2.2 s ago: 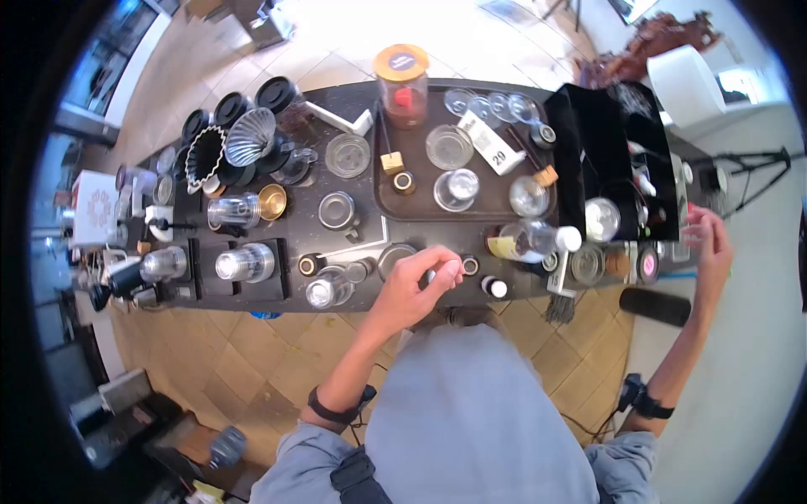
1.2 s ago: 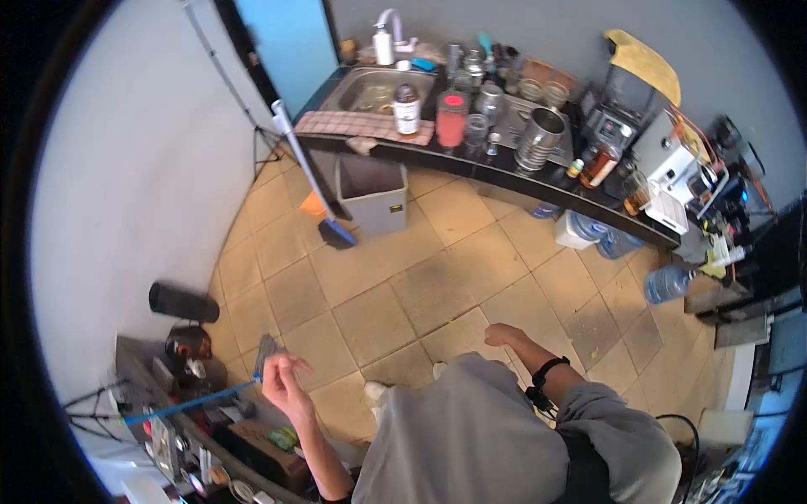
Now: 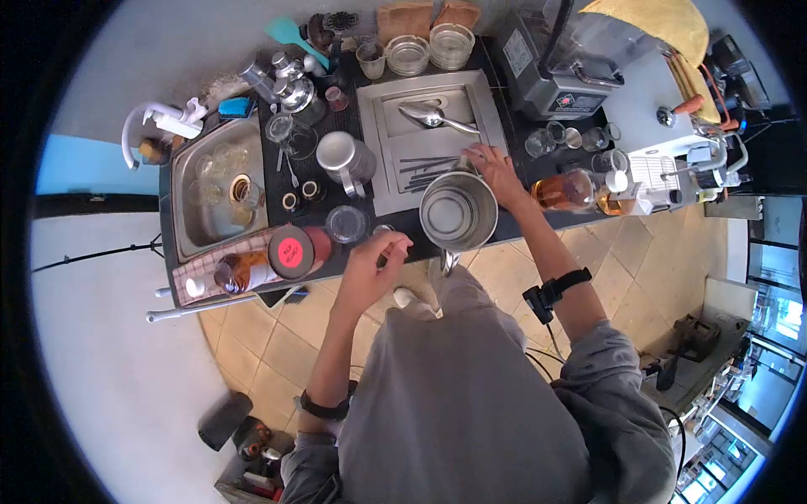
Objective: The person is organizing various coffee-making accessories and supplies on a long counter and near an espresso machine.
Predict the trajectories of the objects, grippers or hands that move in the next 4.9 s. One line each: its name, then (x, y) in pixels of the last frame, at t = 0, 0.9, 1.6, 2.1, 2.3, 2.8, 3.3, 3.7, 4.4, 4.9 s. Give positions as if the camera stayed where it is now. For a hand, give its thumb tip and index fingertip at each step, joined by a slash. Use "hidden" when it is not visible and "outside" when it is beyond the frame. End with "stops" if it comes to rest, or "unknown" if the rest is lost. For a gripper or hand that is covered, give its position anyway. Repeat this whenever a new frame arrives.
bundle of wrapped black straws: (431, 168) (437, 156) (350, 248) (370, 386) (399, 399) (438, 425) (427, 467) (424, 500) outside outside
left hand: (405, 251)/(406, 245) (398, 199)/(399, 200) (294, 311)/(272, 266) (311, 381)/(332, 371) (348, 406)/(368, 394) (386, 446)/(381, 433) (397, 497)/(403, 492) outside outside outside
right hand: (480, 179)/(467, 153) (469, 167)/(464, 159) (353, 303)/(368, 303) (377, 422)/(410, 422) (417, 433)/(445, 425) (462, 444)/(473, 436) (445, 484)/(449, 479) outside outside outside

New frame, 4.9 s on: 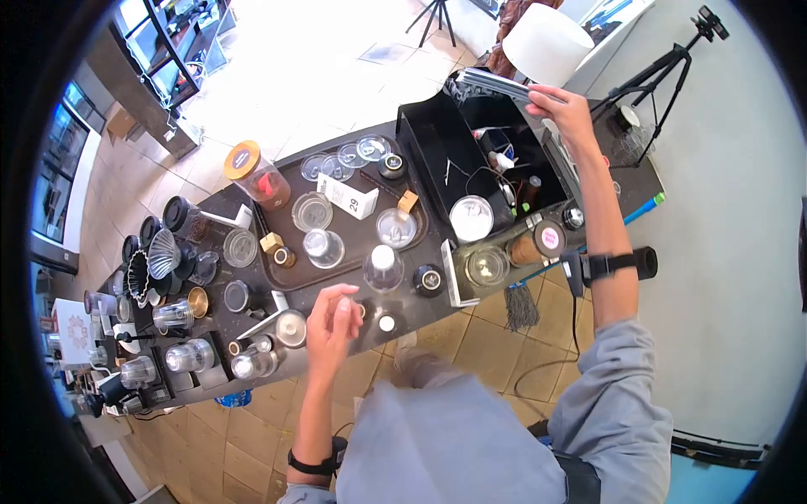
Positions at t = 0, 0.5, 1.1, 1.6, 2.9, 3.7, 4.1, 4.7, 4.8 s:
bundle of wrapped black straws: (499, 86) (480, 86) hidden hidden hidden hidden hidden hidden hidden
stack of clear plastic dome lids: (396, 228) (396, 228) (396, 228) (396, 228) (396, 228) (386, 229) (335, 202) (290, 318) (285, 312)
left hand: (345, 301)/(354, 290) (318, 287)/(324, 279) (310, 307)/(315, 298) (250, 321)/(254, 311) (247, 320)/(255, 313) (252, 321)/(259, 312) (222, 310)/(232, 274) (241, 306)/(289, 263) (239, 307)/(287, 258)
right hand: (534, 95)/(529, 89) (498, 77)/(496, 76) (439, 96)/(441, 79) (392, 111)/(392, 111) (407, 238)/(364, 227) (395, 244)/(361, 224) (331, 236)/(296, 181) (263, 341)/(218, 260) (255, 223)/(227, 152)

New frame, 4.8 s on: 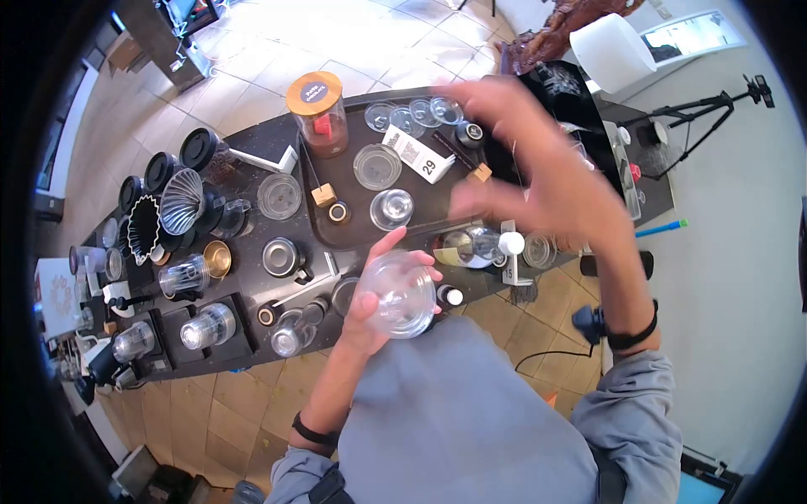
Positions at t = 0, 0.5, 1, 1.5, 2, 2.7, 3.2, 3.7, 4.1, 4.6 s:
stack of clear plastic dome lids: (397, 295) (374, 301) (367, 290) (362, 287) (361, 287) (366, 285) (368, 286) (364, 290) (361, 294) (355, 294)
clear flat plastic lid: (446, 110) (440, 109) (439, 108) (423, 111) (421, 113) (411, 120) (408, 120) (407, 115) (379, 113) (377, 116)
clear flat plastic lid: (425, 112) (425, 112) (425, 112) (422, 112) (421, 114) (411, 121) (408, 120) (407, 115) (379, 113) (377, 116)
clear flat plastic lid: (405, 121) (405, 121) (405, 121) (405, 121) (405, 121) (405, 121) (407, 122) (407, 116) (379, 113) (377, 116)
left hand: (376, 299)/(406, 230) (330, 323)/(354, 245) (328, 311)/(345, 236) (322, 307)/(340, 235) (325, 304)/(339, 237) (331, 303)/(342, 237) (334, 304)/(343, 240) unknown
right hand: (462, 204)/(447, 94) (449, 124)/(432, 88) (446, 124)/(429, 89) (430, 126)/(407, 93) (432, 130)/(403, 101) (431, 125)/(381, 120) (425, 137)/(385, 116) (418, 130)/(392, 105) (387, 127)/(368, 98) (384, 134)/(360, 103)

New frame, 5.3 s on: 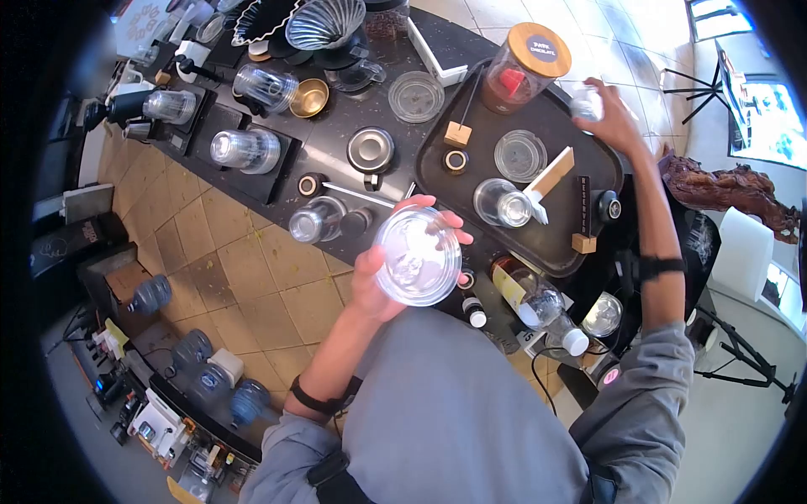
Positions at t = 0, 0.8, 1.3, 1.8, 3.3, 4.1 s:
stack of clear plastic dome lids: (416, 256) (400, 289) (370, 288) (393, 334) (460, 349) (478, 354)
left hand: (369, 249)/(433, 196) (364, 231)/(438, 217) (352, 255)/(422, 234) (376, 292)/(453, 278) (465, 282)/(501, 295) (469, 291)/(516, 305)
right hand: (577, 119)/(585, 80) (418, 339)/(381, 247) (349, 348)/(372, 219) (388, 391)/(368, 295) (447, 385)/(445, 351) (451, 383)/(482, 345)

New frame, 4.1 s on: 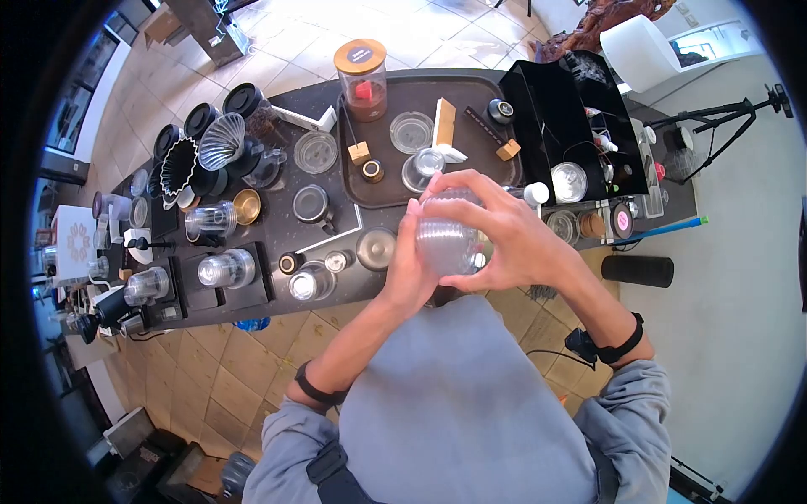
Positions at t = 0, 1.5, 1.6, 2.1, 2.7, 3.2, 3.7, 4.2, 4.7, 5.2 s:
stack of clear plastic dome lids: (450, 236) (581, 145) (596, 124) (559, 117) (555, 120) (556, 122) (560, 128) (544, 144) (549, 135) (580, 138)
left hand: (407, 201)/(454, 194) (545, 119)/(543, 117) (555, 118)/(542, 103) (553, 120)/(552, 104) (568, 126)/(565, 113) (567, 129)/(562, 118) (569, 128)/(561, 119) (560, 143)/(546, 129) (564, 123)/(553, 112) (463, 48)/(454, 60)
right hand: (455, 274)/(430, 211) (584, 173)/(592, 114) (590, 142)/(601, 100) (550, 126)/(567, 103) (549, 133)/(570, 113) (548, 131)/(578, 110) (565, 142)/(590, 121) (579, 170)/(584, 156) (590, 172)/(594, 157) (609, 213)/(604, 214)

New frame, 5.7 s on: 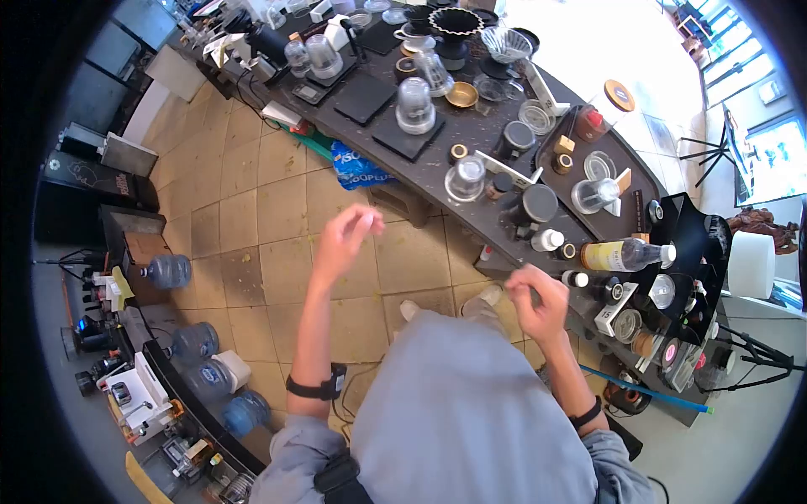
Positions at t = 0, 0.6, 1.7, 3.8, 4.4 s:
clear round plastic lid: hidden (394, 14) (394, 14) (387, 4) (374, 3)
left hand: (371, 217)/(378, 224) (268, 265)/(277, 265) (172, 74)/(178, 70) unknown
right hand: (520, 284)/(516, 286) (364, 251)/(368, 238) (257, 70)/(267, 68) (376, 12)/outside (363, 11)/outside

